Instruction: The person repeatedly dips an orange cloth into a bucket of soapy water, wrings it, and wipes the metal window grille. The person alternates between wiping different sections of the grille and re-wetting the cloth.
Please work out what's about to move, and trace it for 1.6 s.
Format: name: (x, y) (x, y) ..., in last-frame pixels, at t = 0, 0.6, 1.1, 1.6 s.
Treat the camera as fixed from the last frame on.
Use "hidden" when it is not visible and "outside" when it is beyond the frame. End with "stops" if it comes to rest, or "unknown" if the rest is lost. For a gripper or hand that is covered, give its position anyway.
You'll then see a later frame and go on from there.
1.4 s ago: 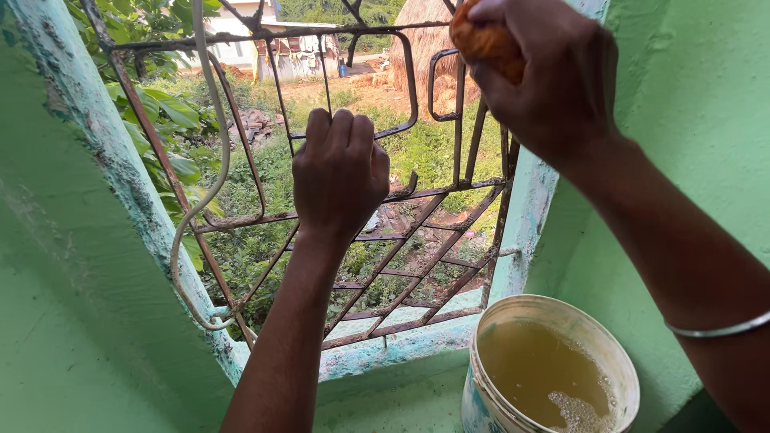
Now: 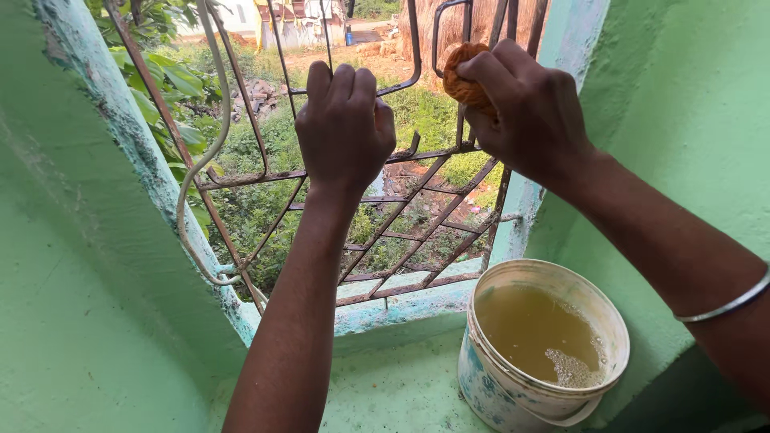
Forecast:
orange cloth: (464, 75) (443, 61) (423, 49) (435, 66)

